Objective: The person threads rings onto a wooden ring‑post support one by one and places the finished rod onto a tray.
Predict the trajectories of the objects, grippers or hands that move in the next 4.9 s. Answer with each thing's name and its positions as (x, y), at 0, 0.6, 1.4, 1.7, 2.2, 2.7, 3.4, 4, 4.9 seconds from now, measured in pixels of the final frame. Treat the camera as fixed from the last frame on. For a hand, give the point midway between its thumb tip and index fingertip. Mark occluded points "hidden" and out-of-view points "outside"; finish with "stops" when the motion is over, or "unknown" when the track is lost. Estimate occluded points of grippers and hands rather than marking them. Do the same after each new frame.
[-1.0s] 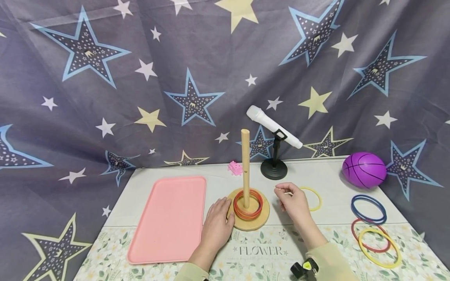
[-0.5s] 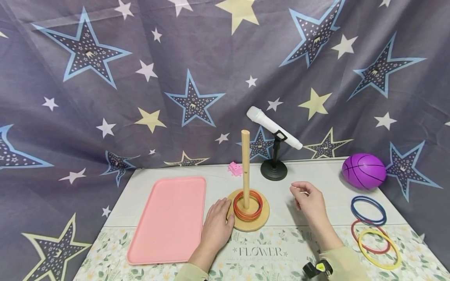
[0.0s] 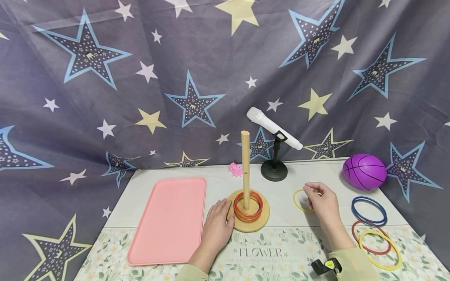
right hand: (300, 185) (308, 187) (310, 190) stops

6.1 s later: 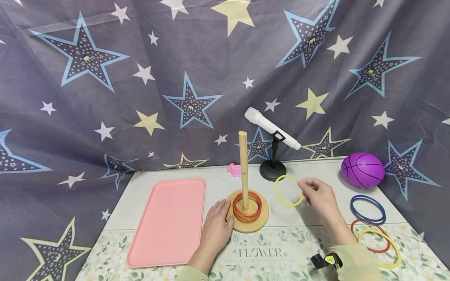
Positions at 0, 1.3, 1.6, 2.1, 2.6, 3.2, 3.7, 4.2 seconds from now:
yellow plastic ring: (289, 190) (275, 191) (272, 190) (267, 181) (255, 165) (243, 148) (241, 145) (243, 153)
right hand: (294, 182) (279, 181) (276, 179) (271, 169) (263, 152) (253, 139) (251, 137) (253, 145)

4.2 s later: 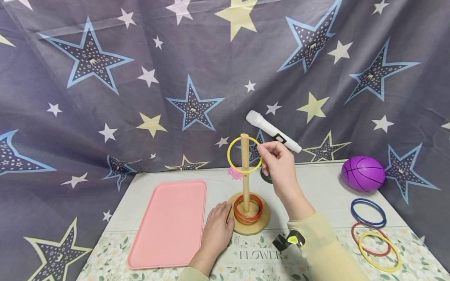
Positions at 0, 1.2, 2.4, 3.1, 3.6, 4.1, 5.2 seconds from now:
yellow plastic ring: (245, 155) (249, 178) (252, 189) (253, 190) (254, 191) (254, 191) (249, 204)
right hand: (255, 147) (258, 171) (260, 183) (261, 183) (261, 184) (261, 184) (255, 195)

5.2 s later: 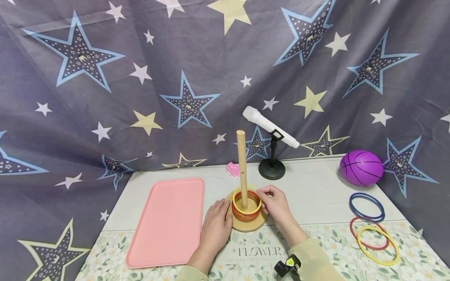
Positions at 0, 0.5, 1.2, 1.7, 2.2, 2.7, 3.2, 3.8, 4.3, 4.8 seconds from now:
right hand: (253, 192) (252, 195) (256, 192) (274, 189) (307, 192) (330, 196) (346, 201) (362, 207) (369, 217) (365, 219)

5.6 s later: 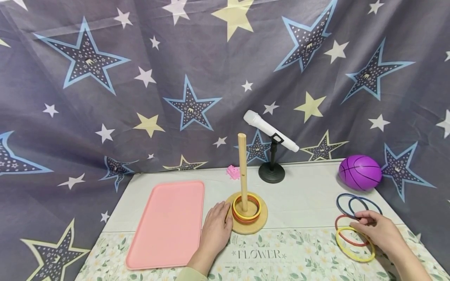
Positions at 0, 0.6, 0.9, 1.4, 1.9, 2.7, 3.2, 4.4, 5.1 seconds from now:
yellow plastic ring: (355, 244) (342, 242) (339, 241) (334, 235) (322, 216) (307, 204) (292, 204) (282, 205) (270, 194)
red plastic ring: (352, 230) (340, 227) stops
blue plastic ring: (352, 207) (340, 203) stops
right hand: (346, 216) (331, 219) (331, 222) (329, 220) (323, 204) (309, 192) (295, 192) (284, 192) (273, 182)

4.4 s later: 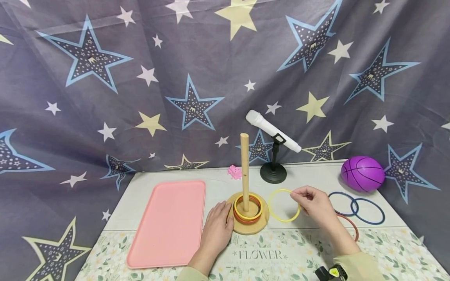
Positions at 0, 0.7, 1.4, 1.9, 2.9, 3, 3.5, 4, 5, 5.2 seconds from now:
yellow plastic ring: (284, 205) (272, 195) (257, 173) (249, 156) (245, 151) (244, 150) (243, 155) (246, 169) (248, 179) (249, 181)
right hand: (286, 193) (275, 182) (263, 160) (256, 145) (251, 142) (250, 142) (251, 147) (253, 160) (254, 170) (255, 173)

